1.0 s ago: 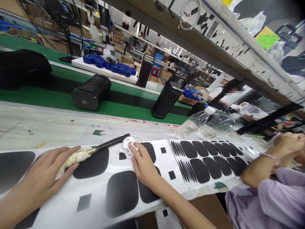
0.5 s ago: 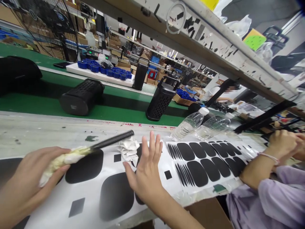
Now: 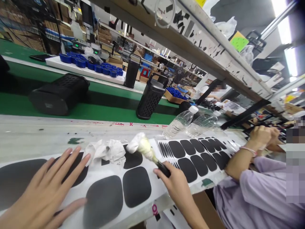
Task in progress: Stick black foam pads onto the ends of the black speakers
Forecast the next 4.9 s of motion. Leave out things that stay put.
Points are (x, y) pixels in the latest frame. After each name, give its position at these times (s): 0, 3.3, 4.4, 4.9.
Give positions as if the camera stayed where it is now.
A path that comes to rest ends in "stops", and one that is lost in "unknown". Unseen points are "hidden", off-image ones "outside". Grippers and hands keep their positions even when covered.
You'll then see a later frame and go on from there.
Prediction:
black speaker with carry handle: (150, 99) hidden (101, 154) (105, 153)
black-handled tool with cloth-wrapped tip: (155, 160) (151, 173) stops

